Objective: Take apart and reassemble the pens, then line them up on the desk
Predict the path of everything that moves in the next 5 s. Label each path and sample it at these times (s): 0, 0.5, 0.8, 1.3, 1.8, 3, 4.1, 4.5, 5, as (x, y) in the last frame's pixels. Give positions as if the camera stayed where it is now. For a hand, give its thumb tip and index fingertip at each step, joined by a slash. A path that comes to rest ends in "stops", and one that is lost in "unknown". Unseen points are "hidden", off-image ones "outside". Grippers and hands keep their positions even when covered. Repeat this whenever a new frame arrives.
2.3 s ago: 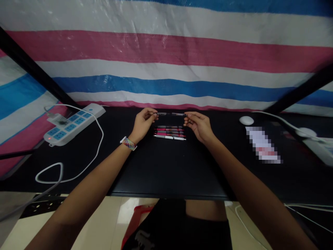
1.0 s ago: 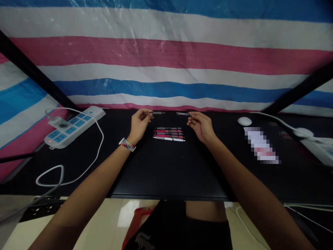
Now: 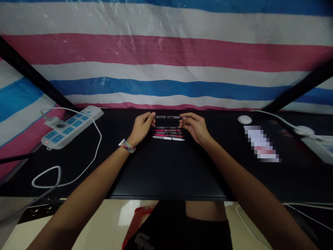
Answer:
left hand: (156, 112)/(154, 122) (159, 120)/(158, 111) (157, 115)/(160, 113) (158, 114)/(158, 125) (161, 119)/(160, 117) stops
right hand: (181, 117)/(181, 116) (182, 117)/(181, 116) (181, 117)/(181, 116) (181, 117)/(180, 116) (182, 117)/(181, 116) (186, 115)/(182, 111) (187, 115)/(183, 112) (188, 114)/(183, 111) (190, 113)/(184, 111)

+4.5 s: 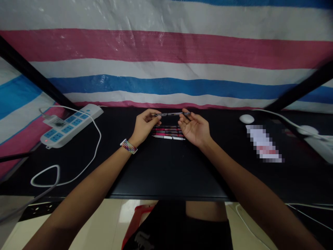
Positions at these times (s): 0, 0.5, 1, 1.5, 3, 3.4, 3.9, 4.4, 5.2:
black and clear pen: (171, 115) (171, 115) (169, 120) (169, 124) stops
white pen: (170, 138) (170, 138) (170, 138) (170, 138) (170, 138) (170, 138) (168, 140) (168, 138) (170, 118)
left hand: (162, 116)/(160, 114) (163, 118)/(162, 115) (160, 120)/(161, 118) (159, 123)/(160, 124) (160, 116)/(165, 117) (161, 117)/(166, 120) (158, 116)/(164, 120) (158, 116)/(164, 119) (160, 118)/(162, 119)
right hand: (189, 113)/(184, 110) (191, 112)/(185, 110) (179, 120)/(176, 120) (179, 123)/(175, 123) (179, 122)/(174, 119) (176, 125)/(171, 123) (165, 142)/(165, 141) (167, 139)/(167, 141) (180, 119)/(179, 116)

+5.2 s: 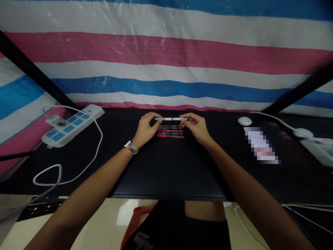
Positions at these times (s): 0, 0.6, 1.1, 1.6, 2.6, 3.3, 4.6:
left hand: (161, 119)/(162, 120) (163, 118)/(162, 129) (164, 119)/(162, 116) (158, 112)/(154, 128) (156, 115)/(156, 112) (155, 114)/(154, 111) (161, 116)/(159, 107)
right hand: (180, 120)/(179, 117) (180, 120)/(181, 118) (181, 119)/(183, 116) (180, 118)/(181, 117) (187, 115)/(187, 113) (189, 115)/(189, 113) (181, 119)/(182, 116)

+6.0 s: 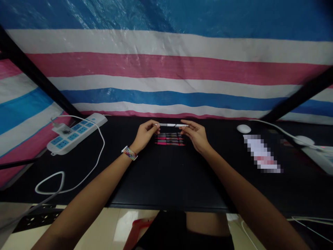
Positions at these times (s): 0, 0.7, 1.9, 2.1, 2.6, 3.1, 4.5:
right hand: (181, 126)/(180, 122) (186, 124)/(177, 122) stops

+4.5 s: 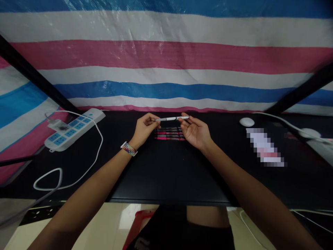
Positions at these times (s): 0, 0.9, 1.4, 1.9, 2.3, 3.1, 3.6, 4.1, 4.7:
white pen: (171, 119) (170, 124) (170, 127) (170, 128) (172, 140) stops
red pen: (170, 139) (170, 139) (170, 139) (170, 139) (170, 139) (170, 139) (170, 139) (170, 139) (170, 151)
left hand: (161, 121)/(159, 120) (159, 123)/(162, 122) (157, 126)/(161, 126) (158, 124)/(160, 124) (157, 118)/(159, 117) (158, 128)/(161, 125) (159, 131)/(162, 130) stops
right hand: (187, 117)/(182, 114) (182, 124)/(178, 122) (181, 126)/(175, 124) (178, 126)/(175, 124) (182, 119)/(177, 115) (180, 131)/(176, 125) (180, 137)/(174, 134) (179, 155)/(172, 153) (180, 153)/(176, 150)

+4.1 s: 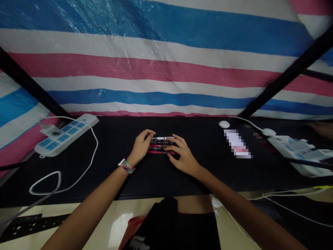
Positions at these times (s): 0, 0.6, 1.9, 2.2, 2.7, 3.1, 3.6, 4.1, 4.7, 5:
red pen: (161, 153) (160, 152) (168, 145) (167, 145) (169, 144) (166, 142) (163, 126) (163, 123) stops
left hand: (153, 133)/(156, 134) (152, 132)/(156, 133) (164, 139)/(165, 139) (166, 143)/(167, 142) (166, 141)/(166, 142) (163, 137)/(163, 143) (153, 122)/(153, 136) (154, 123)/(152, 127) (149, 123)/(148, 121) (148, 123)/(147, 121)
right hand: (170, 154)/(164, 152) (171, 152)/(167, 150) (177, 143)/(176, 142) (178, 142)/(177, 141) (177, 141)/(177, 140) (175, 141)/(175, 139) (167, 128)/(167, 124) (168, 124)/(169, 123) (172, 123)/(172, 120) (173, 121)/(173, 120)

